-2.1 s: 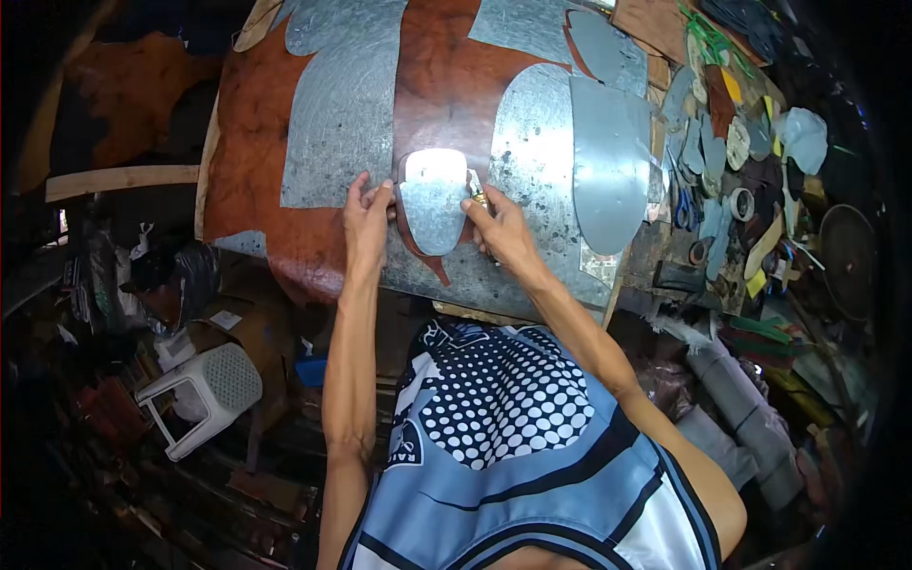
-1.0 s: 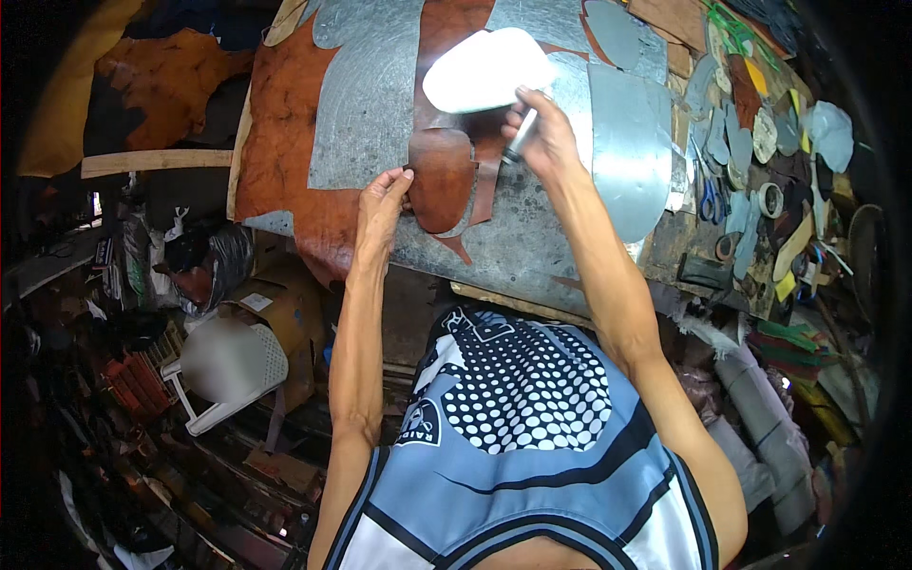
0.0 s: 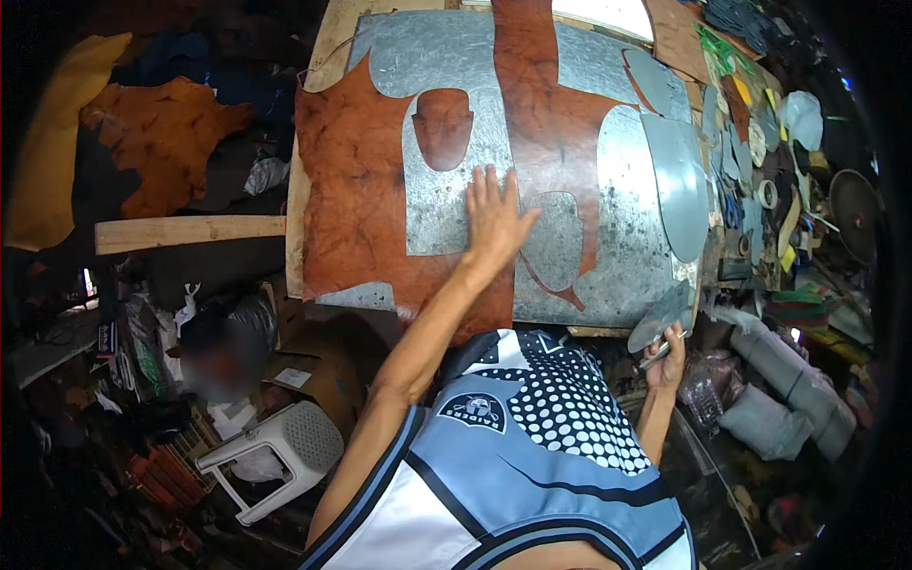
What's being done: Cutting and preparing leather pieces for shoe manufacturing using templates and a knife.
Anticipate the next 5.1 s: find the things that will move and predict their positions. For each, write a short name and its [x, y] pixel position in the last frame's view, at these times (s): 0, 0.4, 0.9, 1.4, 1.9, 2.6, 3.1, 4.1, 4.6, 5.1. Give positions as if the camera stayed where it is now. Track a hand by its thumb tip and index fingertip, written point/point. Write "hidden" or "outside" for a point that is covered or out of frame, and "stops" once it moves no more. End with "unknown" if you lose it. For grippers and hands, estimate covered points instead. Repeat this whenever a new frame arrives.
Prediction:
small shiny metal template: [658, 316] [619, 339] [624, 316] [657, 292] [650, 289] [648, 295] [646, 297] [645, 293] [657, 282] [558, 220]
cutting knife with yellow band: [661, 351] [632, 373] [644, 352] [670, 326] [668, 320] [667, 323] [667, 321] [666, 323] [667, 319] [605, 228]
long narrow brown leather remnant: [549, 128] [555, 132] [559, 131] [565, 185] [559, 189] [559, 187] [560, 170] [557, 155] stops
left hand: [533, 208]/[507, 169] [507, 171]/[493, 160] [497, 152]/[483, 148] [530, 252]/[520, 240] [537, 272]/[524, 259] [531, 237]/[520, 224] [512, 49]/[498, 43] [524, 87]/[524, 56] [622, 304]/[620, 265] [549, 258]/[525, 216]
right hand: [669, 328]/[669, 319] [635, 348]/[641, 326] [642, 327]/[647, 303] [674, 300]/[676, 280] [666, 298]/[670, 281] [667, 300]/[667, 286] [665, 302]/[667, 288] [665, 298]/[667, 283] [675, 290]/[678, 275] [590, 221]/[586, 203]

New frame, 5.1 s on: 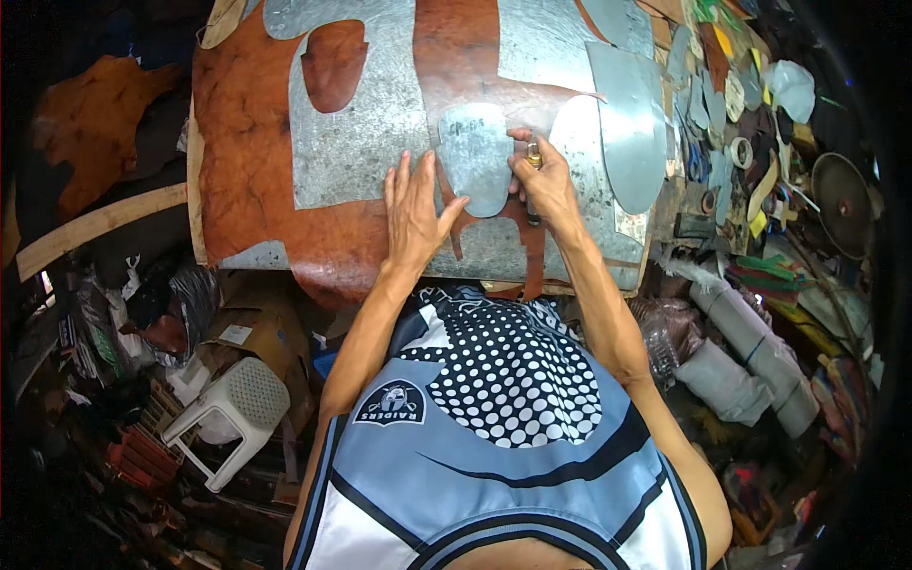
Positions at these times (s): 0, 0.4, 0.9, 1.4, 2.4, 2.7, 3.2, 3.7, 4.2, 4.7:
cutting knife with yellow band: [533, 168] [533, 185] [512, 199] [515, 198] [551, 195] [501, 215] [465, 163] [462, 168] [474, 205] [493, 218]
left hand: [464, 201]/[432, 154] [459, 203]/[432, 157] [452, 203]/[437, 163] [454, 199]/[441, 168] [469, 195]/[460, 168] [489, 172]/[470, 163] [548, 178]/[503, 142] [545, 169]/[509, 140] [530, 187]/[490, 159] [503, 184]/[466, 164]
right hand: [515, 160]/[511, 138] [517, 182]/[523, 150] [505, 207]/[505, 172] [509, 202]/[508, 167] [542, 202]/[548, 180] [510, 233]/[500, 199] [466, 173]/[462, 152] [463, 177]/[463, 163] [487, 218]/[485, 201] [507, 229]/[499, 211]

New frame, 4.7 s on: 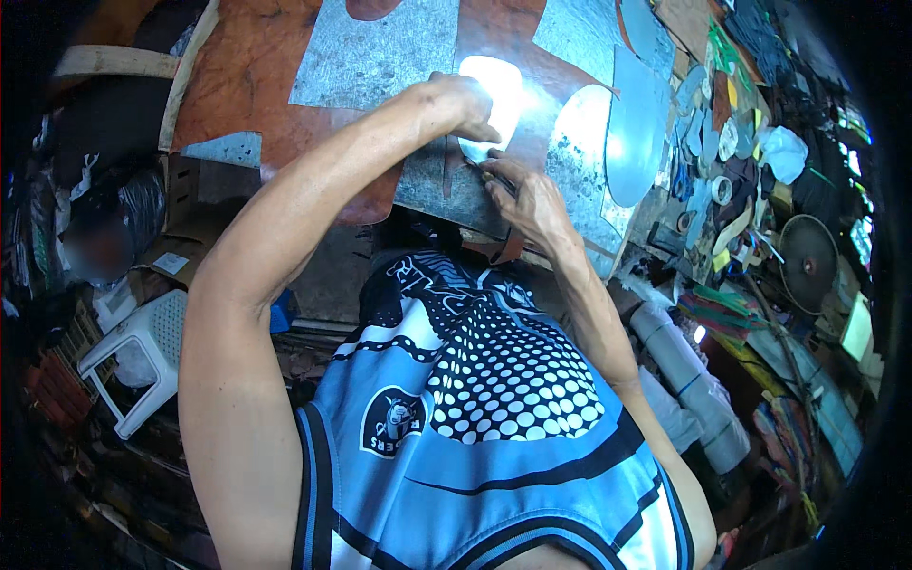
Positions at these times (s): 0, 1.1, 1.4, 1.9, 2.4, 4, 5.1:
cutting knife with yellow band: [484, 172] [506, 166] [504, 163] [507, 148] [515, 117] [464, 88] [466, 57]
left hand: [502, 142]/[467, 117] [466, 147]/[477, 108] [462, 150]/[474, 110] [464, 148]/[480, 111] [461, 141]/[486, 115] [472, 153]/[488, 125] [467, 149]/[491, 120]
right hand: [496, 186]/[491, 167] [528, 172]/[504, 158] [528, 166]/[503, 154] [534, 142]/[507, 139] [537, 106]/[514, 111] [489, 90]/[468, 81] [487, 50]/[464, 52]

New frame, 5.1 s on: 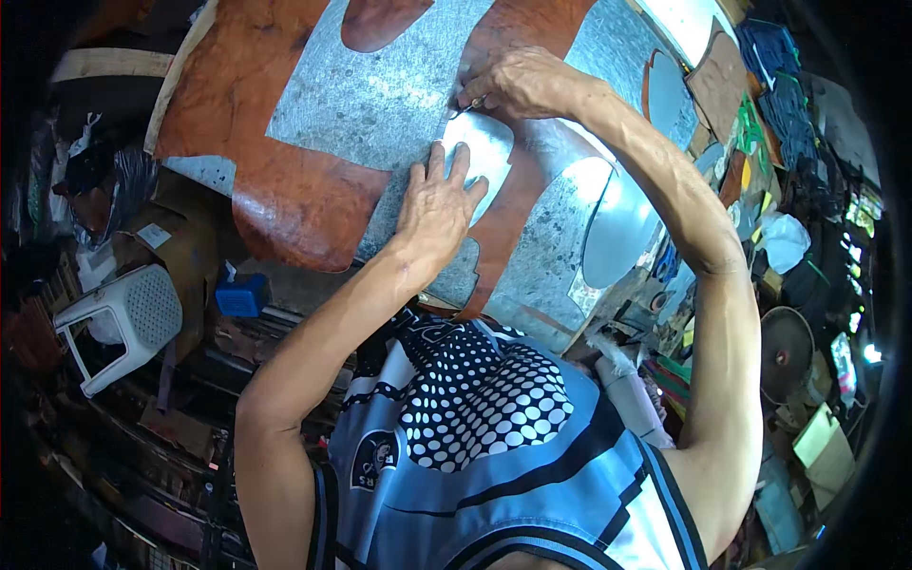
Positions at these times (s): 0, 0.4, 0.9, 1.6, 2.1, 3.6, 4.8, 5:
small shiny metal template: [477, 161] [477, 161] [477, 161] [477, 161] [477, 161] [477, 161] [506, 176] [508, 177]
cutting knife with yellow band: [469, 105] [488, 103] [505, 115] [532, 145] [524, 157] [544, 202] [532, 169] [533, 166]
small tongue-shaped leather piece: hidden hidden hidden hidden hidden [442, 167] [394, 5] [395, 3]
left hand: [449, 205]/[481, 177] [448, 204]/[479, 178] [452, 200]/[479, 176] [453, 201]/[478, 174] [454, 201]/[482, 171] [461, 152]/[430, 107] outside outside
right hand: [492, 101]/[468, 98] [498, 105]/[479, 96] [514, 122]/[496, 105] [537, 148]/[529, 135] [523, 164]/[523, 148] [569, 176]/[549, 166] [511, 163]/[540, 155] [515, 163]/[542, 155]

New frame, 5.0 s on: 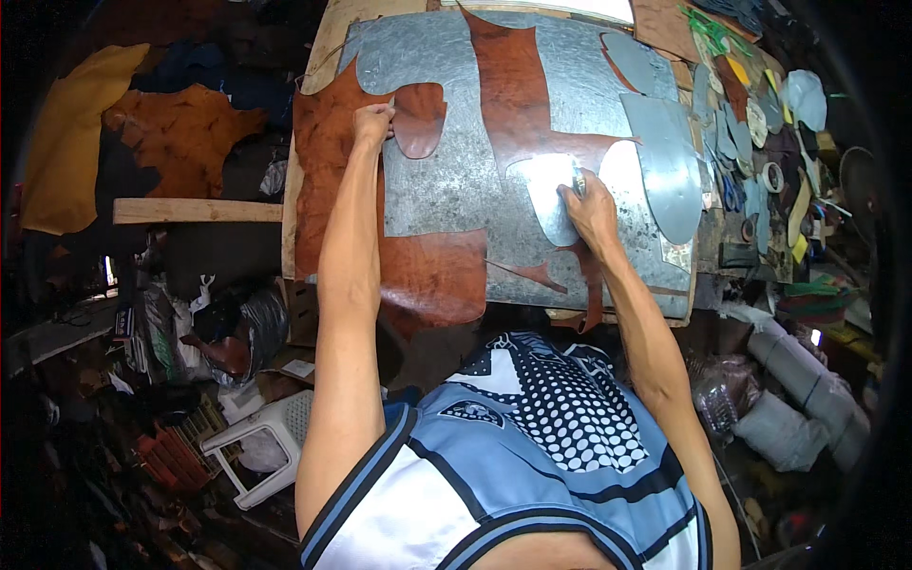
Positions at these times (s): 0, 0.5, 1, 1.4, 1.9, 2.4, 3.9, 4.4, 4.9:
cutting knife with yellow band: [579, 184] [613, 202] [600, 267] [588, 278] [631, 304] [624, 306] [589, 248] [601, 232] [618, 234]
thin pointed leather scrap: [534, 274] [534, 274] [534, 274] [534, 274] [534, 274] [592, 315] hidden hidden [588, 298]
left hand: [396, 107]/[395, 108] [505, 173]/[498, 153] [555, 221]/[553, 193] [579, 283]/[578, 247] [583, 290]/[569, 240] [577, 308]/[588, 294] [561, 312]/[561, 272] [569, 294]/[565, 276] [573, 304]/[572, 293]
right hand: [564, 188]/[580, 172] [613, 206]/[612, 201] [607, 279]/[605, 261] [597, 284]/[591, 270] [630, 312]/[627, 298] [608, 304]/[627, 292] [583, 259]/[604, 233] [605, 240]/[610, 231] [617, 240]/[628, 234]

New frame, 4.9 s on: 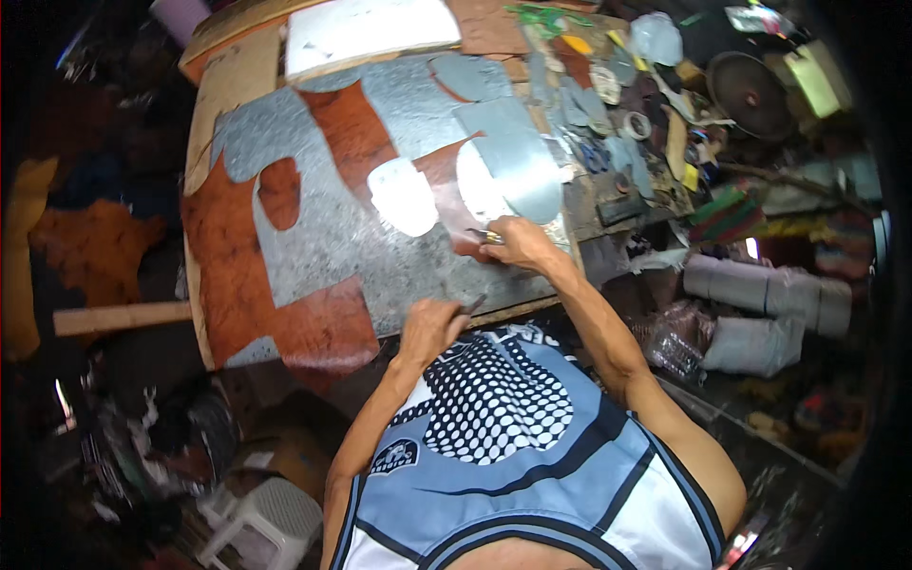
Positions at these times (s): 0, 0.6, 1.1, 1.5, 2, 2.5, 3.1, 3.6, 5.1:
small shiny metal template: [402, 197] [389, 200] [454, 185] [506, 201] [488, 188] [497, 174] stops
cutting knife with yellow band: [489, 237] [404, 196] [498, 170] [534, 168] [484, 227] [499, 226] [517, 224] [481, 226] [307, 199]
long narrow brown leather remnant: [363, 151] [363, 151] [354, 174] [354, 183] [360, 256] [360, 171] [296, 57] stops
large irregular brown leather sheet: [228, 264] [228, 264] [228, 264] [228, 264] [228, 264] [228, 264] [228, 264] [224, 315] [241, 336]
thin pointed leather scrap: [470, 305] [443, 342] stops
left hand: [464, 316]/[460, 306] [405, 249]/[372, 222] [367, 222]/[345, 212] [325, 207]/[324, 208] [339, 291]/[331, 283] [301, 177]/[298, 165] [223, 170]/[224, 167] [301, 373]/[303, 369] [298, 410]/[305, 408]
right hand: [488, 242]/[499, 232] [399, 202]/[406, 178] [476, 164]/[475, 160] [514, 169]/[514, 167] [463, 234]/[462, 233] [477, 212]/[476, 213] [489, 195]/[490, 200] [446, 208]/[449, 209] [310, 208]/[300, 194]

